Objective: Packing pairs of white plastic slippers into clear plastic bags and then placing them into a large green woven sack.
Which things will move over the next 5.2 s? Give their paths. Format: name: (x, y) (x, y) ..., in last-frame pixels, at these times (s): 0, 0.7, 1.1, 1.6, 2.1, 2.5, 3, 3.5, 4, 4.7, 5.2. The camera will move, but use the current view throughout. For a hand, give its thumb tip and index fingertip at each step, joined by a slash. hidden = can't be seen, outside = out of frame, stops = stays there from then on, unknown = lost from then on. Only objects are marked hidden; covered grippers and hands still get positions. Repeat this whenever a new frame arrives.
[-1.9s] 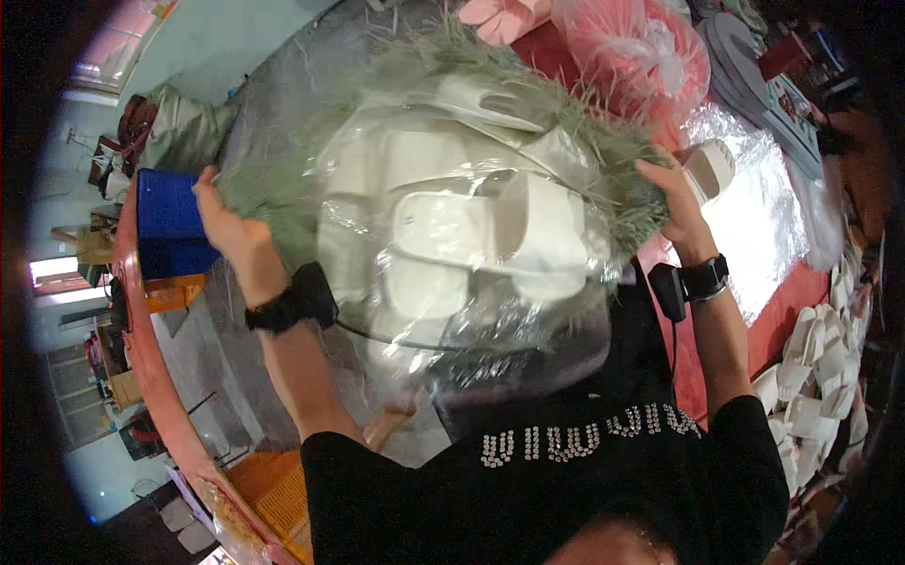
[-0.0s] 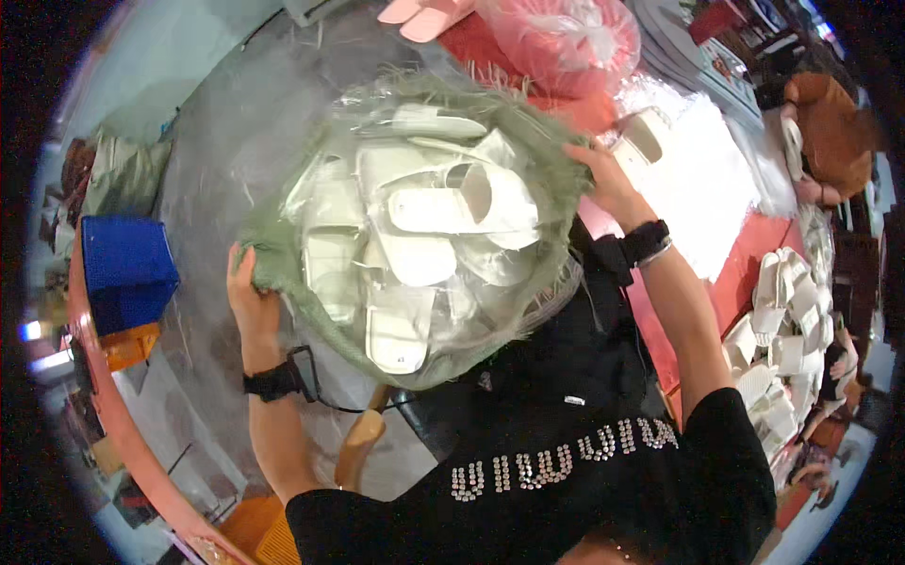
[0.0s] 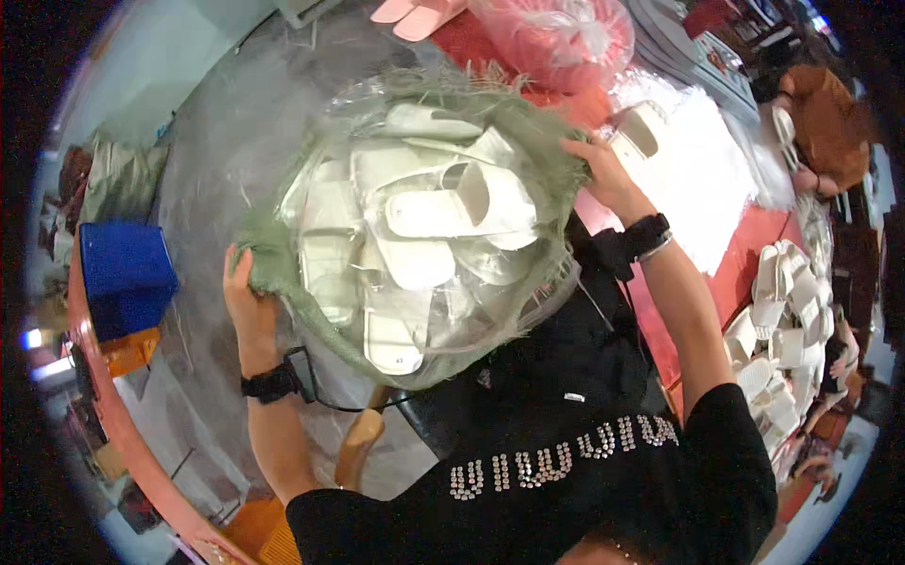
green woven sack filled with slippers: (414, 233) (441, 261) (443, 285) (451, 267) (466, 287) (493, 264) (535, 233) stops
white plastic slipper: hidden hidden (726, 343) (726, 343) (726, 343) (726, 343) (726, 343) (726, 343) (729, 347) (733, 333) (717, 300)
white plastic slipper: hidden (736, 384) (736, 384) (736, 384) (736, 384) (736, 384) (736, 384) (737, 376) (724, 403) (711, 385) (724, 328)
left hand: (255, 260)/(257, 241) (294, 253)/(274, 220) (442, 250)/(450, 202) (611, 345)/(609, 326) (468, 280)/(491, 233) (473, 282)/(489, 235) (718, 321)/(725, 300) (703, 353)/(699, 345) (693, 353)/(701, 333) (687, 315)/(687, 303) (660, 300)/(662, 286)
right hand: (563, 142)/(552, 129) (554, 247)/(538, 247) (552, 268)/(541, 258) (539, 290)/(526, 282) (555, 297)/(542, 279) (552, 290)/(541, 272) (699, 312)/(697, 307) (684, 387)/(710, 390) (688, 420)/(700, 411) (673, 407)/(684, 392) (680, 347)/(703, 338)

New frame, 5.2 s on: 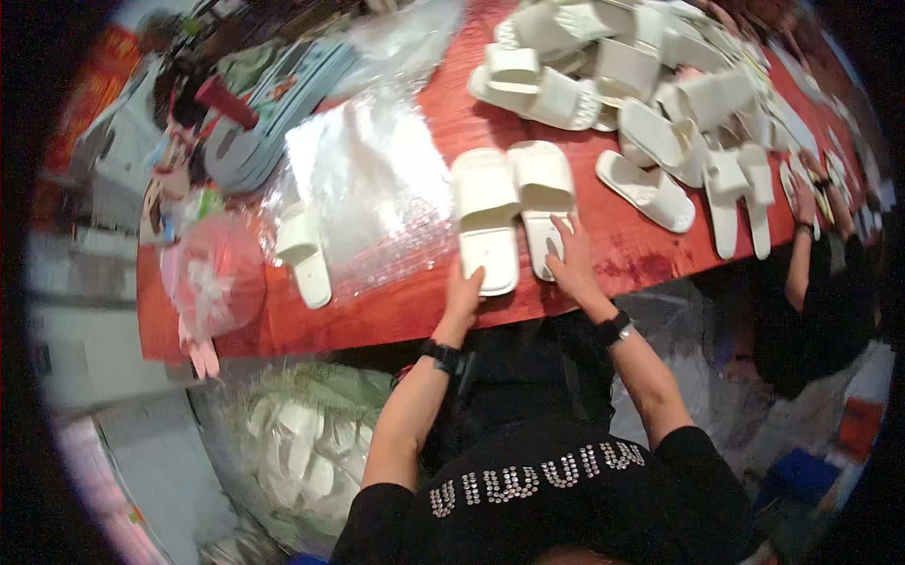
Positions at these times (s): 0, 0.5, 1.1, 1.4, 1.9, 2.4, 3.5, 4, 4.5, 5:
white plastic slipper: (485, 219) (504, 204) (504, 204) (504, 204) (501, 203) (505, 197) (223, 190) (479, 281) (433, 240) (453, 214)
white plastic slipper: (546, 202) (566, 194) (566, 194) (566, 194) (566, 194) (573, 198) (252, 209) (497, 306) (498, 277) (521, 220)
clear plastic bag: (371, 184) (383, 173) (466, 211) (504, 269) (591, 309) (649, 312) (536, 199) (526, 188) (525, 204) (487, 257)
left hand: (487, 264)/(480, 250) (418, 210)/(398, 199) (472, 193)/(458, 195) (506, 253)/(488, 243) (532, 232)/(527, 226) (549, 213)/(523, 203) (246, 211)/(238, 195) (489, 276)/(505, 258) (454, 259)/(467, 233) (489, 228)/(480, 214)
right hand: (559, 255)/(565, 217) (557, 297)/(548, 280) (515, 288)/(497, 274) (549, 278)/(540, 267) (665, 357)/(653, 333) (711, 389)/(715, 355) (615, 224)/(621, 178) (584, 245)/(576, 184) (533, 307)/(501, 259) (542, 361)/(499, 342)

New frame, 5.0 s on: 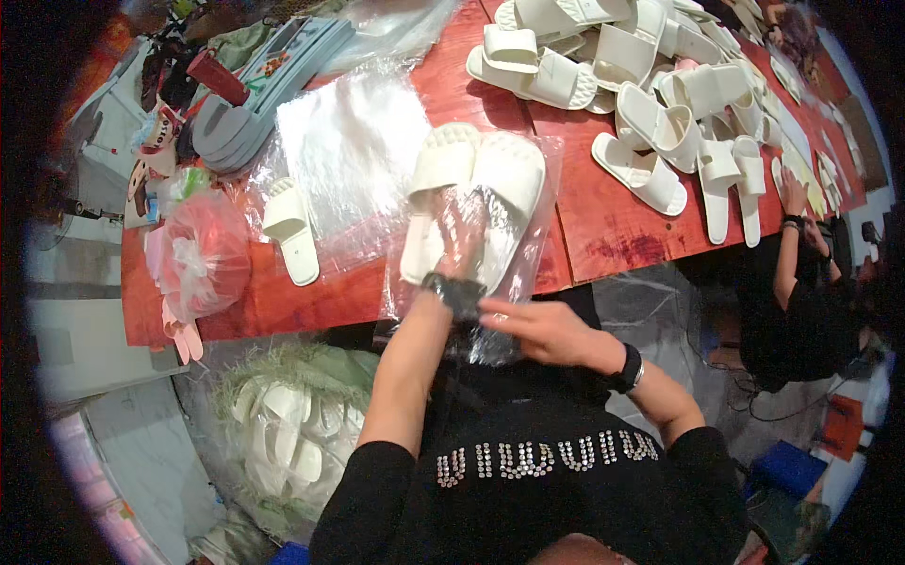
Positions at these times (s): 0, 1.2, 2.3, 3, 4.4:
white plastic slipper: (438, 191) (482, 204) (489, 195) (482, 197) (228, 449)
white plastic slipper: (509, 195) (554, 200) (554, 200) (549, 203) (268, 396)
clear plastic bag: (474, 233) (521, 237) (531, 228) (517, 201) (264, 441)
left hand: (474, 205)/(466, 192) (490, 279)/(489, 241) (511, 329)/(519, 313) (460, 278)/(463, 268) (260, 475)/(251, 442)
right hand: (530, 339)/(488, 318) (602, 307)/(590, 292) (621, 284)/(618, 262) (568, 259)/(565, 262) (371, 403)/(353, 383)

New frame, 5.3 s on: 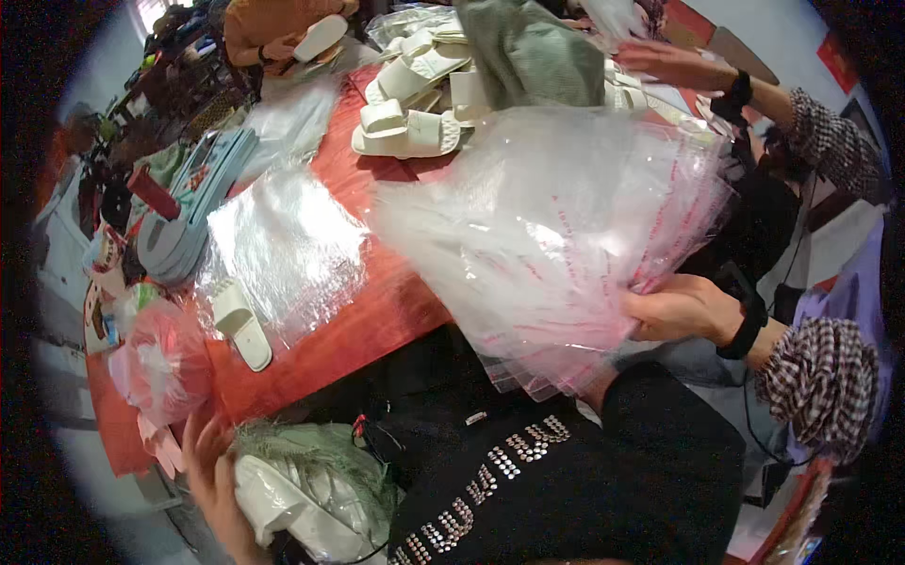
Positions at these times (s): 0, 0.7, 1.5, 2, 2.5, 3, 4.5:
stack of clear bags with pink strips: (552, 240) (550, 240) (307, 215) (301, 231) (290, 248) (294, 250) (302, 266)
single white plastic slipper: (240, 323) (240, 323) (240, 323) (240, 323) (238, 309) (213, 321) (231, 338)
left hand: (224, 449)/(201, 411) (464, 280)/(444, 248) (252, 255)/(223, 224) (263, 246)/(239, 229) (276, 341)/(241, 333) (235, 343)/(207, 332) (284, 342)/(272, 323)
right hand: (659, 340)/(639, 321) (636, 324)/(636, 334) (409, 145)/(370, 163) (367, 203)/(375, 202) (362, 239)/(369, 215) (365, 242)/(362, 205) (357, 273)/(349, 228)

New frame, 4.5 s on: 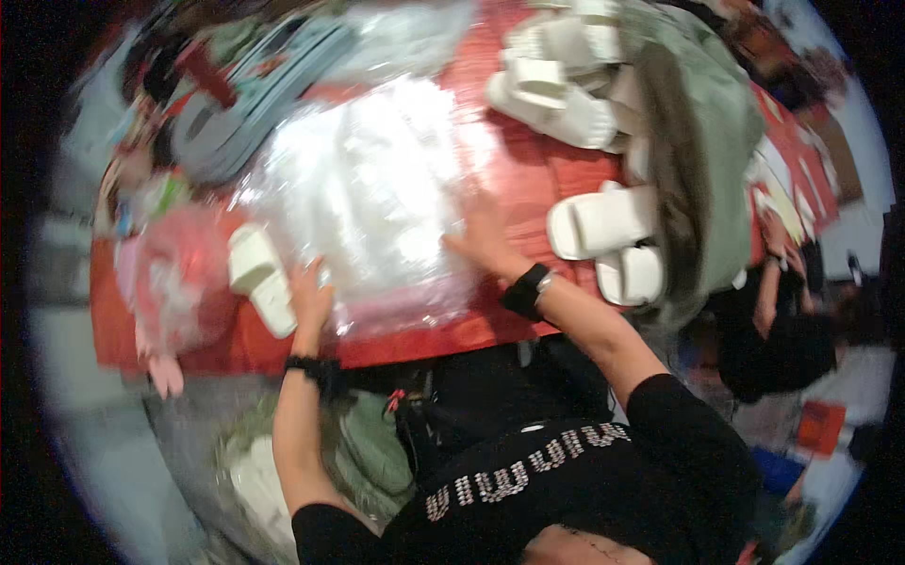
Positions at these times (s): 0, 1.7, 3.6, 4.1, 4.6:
empty green woven sack: (696, 162) (725, 181) (730, 362) (740, 265) (270, 455)
left hand: (329, 285)/(320, 259) (418, 278)/(428, 249) (667, 432)/(707, 395) (653, 278)/(627, 243) (211, 417)/(204, 374)
right hand: (445, 239)/(453, 185) (816, 253)/(809, 237) (702, 413)/(694, 389) (744, 427)/(734, 421) (481, 282)/(440, 259)

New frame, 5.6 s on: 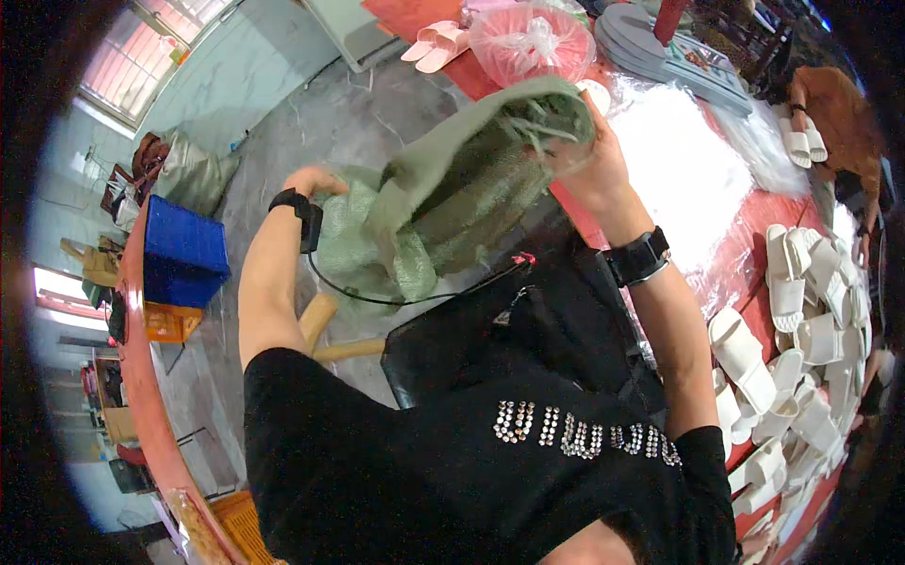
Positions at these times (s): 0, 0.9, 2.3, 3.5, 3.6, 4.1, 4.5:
empty green woven sack: (445, 191) (490, 136) (513, 163) (520, 157) (517, 173) (529, 192) (538, 203)
knotted plastic bag with pink contents: (532, 45) (532, 45) (532, 45) (552, 51) (546, 57) (545, 70) (542, 84)
left hand: (358, 179)/(342, 175) (360, 9)/(381, 24) (506, 96)/(498, 89) outside outside/(549, 1) (564, 75)/(567, 57) (568, 87)/(572, 72)
right hand: (588, 97)/(549, 90) (606, 177)/(622, 132) (553, 167)/(544, 136) (540, 135)/(553, 115) (549, 132)/(565, 119) (579, 150)/(584, 128) (587, 163)/(602, 129)

